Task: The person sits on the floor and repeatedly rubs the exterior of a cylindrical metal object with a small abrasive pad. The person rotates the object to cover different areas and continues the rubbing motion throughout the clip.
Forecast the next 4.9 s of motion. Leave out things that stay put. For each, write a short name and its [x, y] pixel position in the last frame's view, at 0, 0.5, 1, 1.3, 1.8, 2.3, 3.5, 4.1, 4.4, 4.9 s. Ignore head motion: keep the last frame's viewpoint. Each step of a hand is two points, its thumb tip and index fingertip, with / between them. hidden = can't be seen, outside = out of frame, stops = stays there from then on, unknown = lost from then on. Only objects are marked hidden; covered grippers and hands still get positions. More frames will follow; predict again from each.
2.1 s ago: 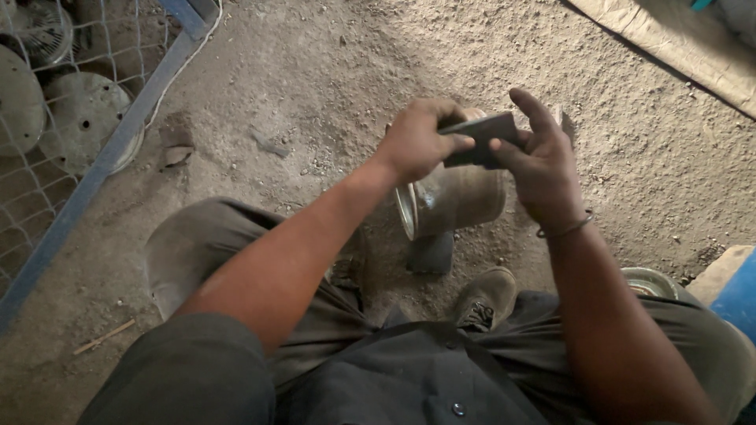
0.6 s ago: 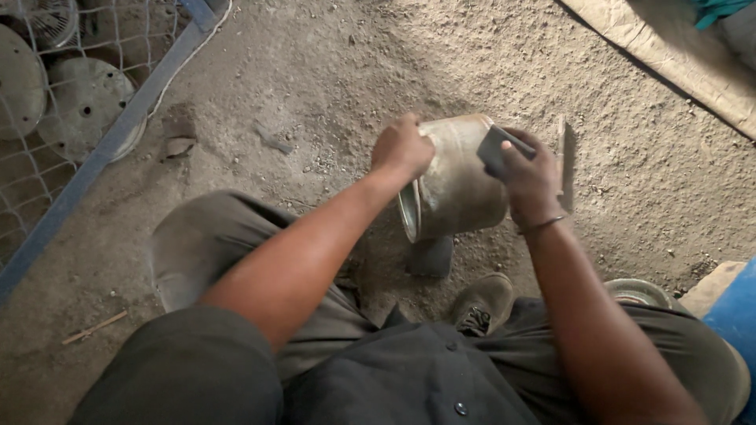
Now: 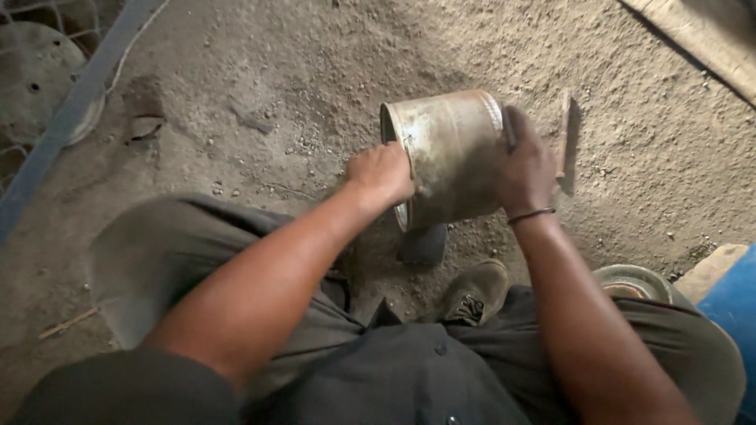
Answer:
left hand: [413, 184]/[392, 163] [400, 172]/[392, 142] [411, 164]/[401, 136] [409, 155]/[404, 134] [417, 165]/[403, 139] [418, 169]/[401, 135] [421, 178]/[413, 94] [420, 180]/[423, 100] [421, 187]/[422, 106] [421, 181]/[427, 102]
right hand: [505, 135]/[512, 108] [448, 153]/[463, 121] [430, 174]/[430, 137] [425, 128]/[426, 102] [465, 141]/[470, 122] [479, 136]/[489, 116] [442, 176]/[455, 141] [436, 180]/[447, 147] [449, 101]/[452, 96] [440, 124]/[442, 108]

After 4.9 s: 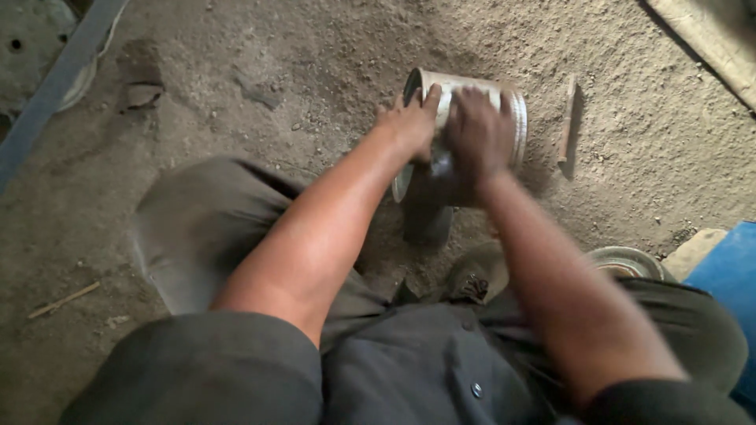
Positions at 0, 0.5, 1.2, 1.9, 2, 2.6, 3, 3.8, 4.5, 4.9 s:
left hand: [427, 163]/[435, 82] [431, 163]/[437, 78] [432, 154]/[437, 79] [428, 150]/[422, 67] [431, 148]/[401, 85] [428, 157]/[424, 139] [436, 154]/[436, 137] [425, 159]/[424, 133] [426, 156]/[425, 130] [434, 155]/[434, 141]
right hand: [452, 104]/[453, 88] [448, 147]/[454, 122] [457, 117]/[460, 95] [438, 94]/[435, 73] [436, 85]/[431, 66] [431, 81]/[422, 72] [440, 125]/[438, 97] [428, 71]/[423, 61] [428, 89]/[427, 70] [440, 83]/[435, 71]

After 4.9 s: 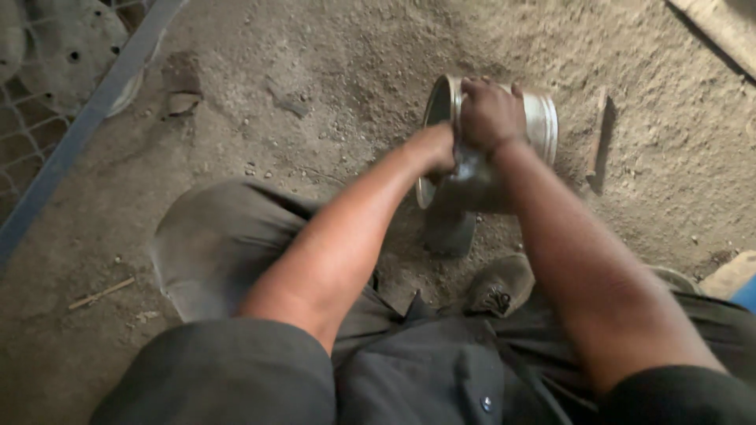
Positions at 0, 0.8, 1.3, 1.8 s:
right hand: [466, 94]/[461, 81] [464, 94]/[461, 83] [468, 79]/[461, 74] [462, 89]/[459, 72]

